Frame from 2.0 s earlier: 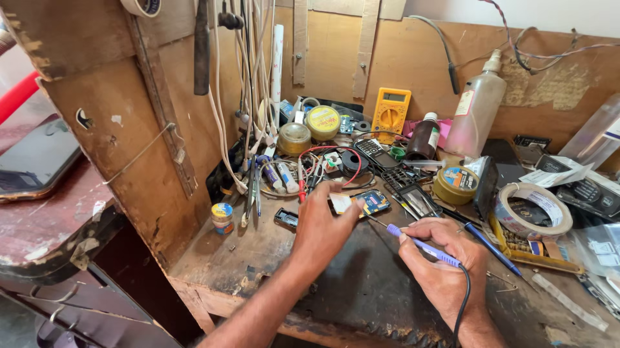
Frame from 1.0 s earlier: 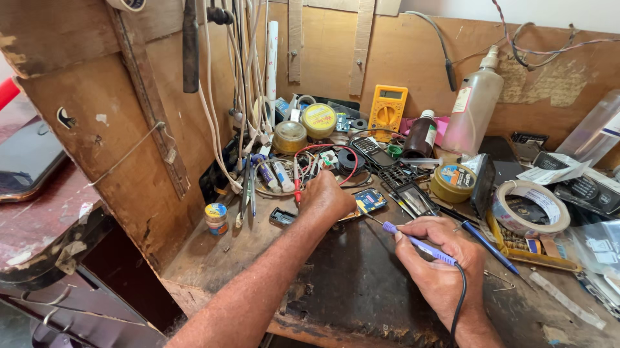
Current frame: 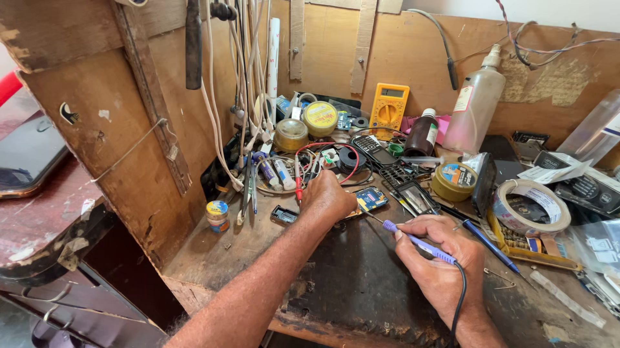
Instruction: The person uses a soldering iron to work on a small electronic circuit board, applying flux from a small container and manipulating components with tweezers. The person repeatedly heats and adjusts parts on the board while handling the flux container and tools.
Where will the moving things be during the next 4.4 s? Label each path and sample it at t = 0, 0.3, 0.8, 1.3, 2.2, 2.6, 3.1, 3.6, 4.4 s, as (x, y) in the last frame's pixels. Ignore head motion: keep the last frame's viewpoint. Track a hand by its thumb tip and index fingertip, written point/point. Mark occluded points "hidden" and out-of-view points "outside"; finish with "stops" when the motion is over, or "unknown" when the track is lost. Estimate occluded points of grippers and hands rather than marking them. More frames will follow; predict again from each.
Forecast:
purple soldering iron: (421, 244) (422, 243) (425, 246) (437, 265) outside hidden (442, 279) (453, 269) (527, 252)
small white LCD panel: (353, 212) (355, 211) (353, 211) (341, 211) (289, 221) (201, 230) (272, 214) (279, 219) (312, 220)
left hand: (351, 202)/(333, 193) (355, 202)/(335, 194) (355, 203)/(333, 196) (344, 203)/(316, 190) (290, 211)/(253, 188) (234, 191)/(210, 182) (287, 159)/(305, 178) (306, 163)/(333, 201) (330, 188)/(354, 191)
right hand: (401, 238)/(404, 231) (402, 238)/(405, 231) (404, 241)/(408, 233) (407, 257)/(415, 246) outside/(413, 346) unknown

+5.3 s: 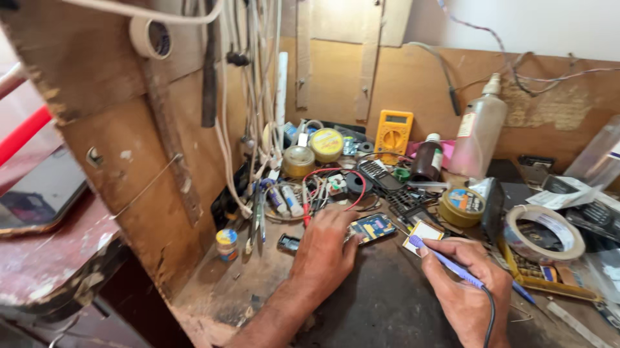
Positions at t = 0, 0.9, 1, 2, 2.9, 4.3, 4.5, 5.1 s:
purple soldering iron: (447, 262) (426, 263) (427, 264) (428, 262) (422, 259) (419, 250) stops
right hand: (426, 253)/(432, 243) (409, 261)/(409, 248) (411, 261)/(411, 248) (413, 260)/(412, 248) (409, 257)/(408, 243) (406, 248)/(405, 237) stops

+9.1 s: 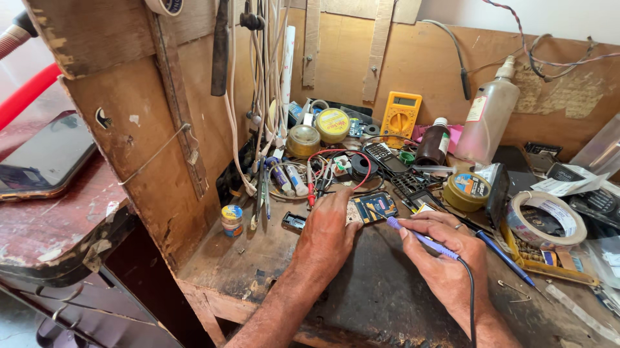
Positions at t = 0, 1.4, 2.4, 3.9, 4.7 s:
purple soldering iron: (422, 239) (422, 238) (424, 238) outside outside
right hand: (405, 236)/(404, 222) (405, 235)/(405, 221) (406, 235)/(406, 220) outside outside

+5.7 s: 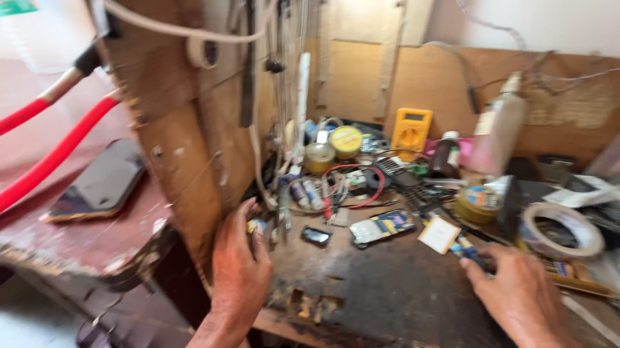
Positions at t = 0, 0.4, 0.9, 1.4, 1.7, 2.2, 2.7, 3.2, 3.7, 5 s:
round amber flux container: (319, 159) (319, 159) (319, 159) (319, 159) (333, 152) (333, 152) (351, 180) (341, 191) (339, 191) (340, 200)
round lid with red label: (319, 152) (319, 152) (319, 152) (319, 152) (335, 148) (336, 147) (362, 176) (344, 183) (340, 184) (459, 250)
thin blue-handled metal tool: (470, 252) (488, 249) (534, 224) (445, 228) (441, 231) (442, 231) (448, 232) (444, 182) (368, 195) (495, 231)
left hand: (260, 228)/(253, 202) (277, 242)/(258, 213) (305, 221)/(288, 192) (320, 161)/(318, 140) (339, 160)/(327, 138) (345, 159)/(324, 139) (334, 168)/(354, 168) (322, 179)/(348, 184) (316, 176)/(343, 183) (323, 182)/(353, 176)
right hand: (467, 263)/(484, 257) (489, 260)/(499, 255) (533, 225)/(534, 218) (452, 233)/(449, 220) (438, 230)/(444, 219) (439, 227)/(445, 219) (445, 230)/(448, 220) (449, 184)/(441, 174) (333, 209)/(364, 182) (468, 237)/(490, 219)

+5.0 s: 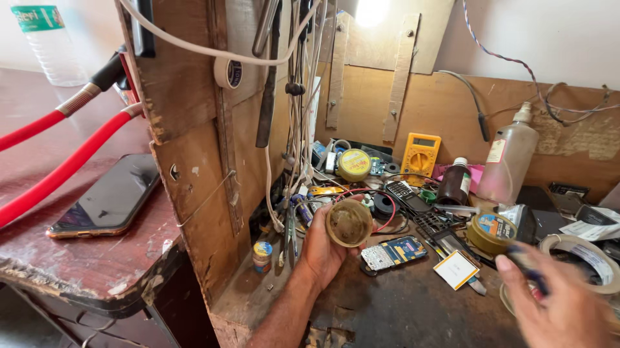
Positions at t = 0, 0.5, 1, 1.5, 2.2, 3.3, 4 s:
round amber flux container: (349, 223) (352, 229) (354, 230) (356, 233) (360, 240) (365, 217) (372, 227)
round lid with red label: (508, 298) (508, 298) (508, 298) (508, 298) (508, 298) (538, 301) (382, 224)
thin blue-handled metal tool: (525, 266) (388, 238) (383, 237) (387, 247) (379, 252) (556, 293) (409, 233)
left hand: (330, 203)/(364, 196) (333, 205)/(371, 205) (334, 206)/(372, 208) (337, 207)/(376, 209) (344, 210)/(381, 218) (340, 200)/(366, 204) (350, 209)/(371, 201)
right hand: (498, 272)/(522, 251) (383, 239)/(382, 228) (375, 241)/(374, 229) (389, 253)/(382, 237) (384, 257)/(370, 242) (506, 309)/(556, 289) (371, 242)/(390, 204)

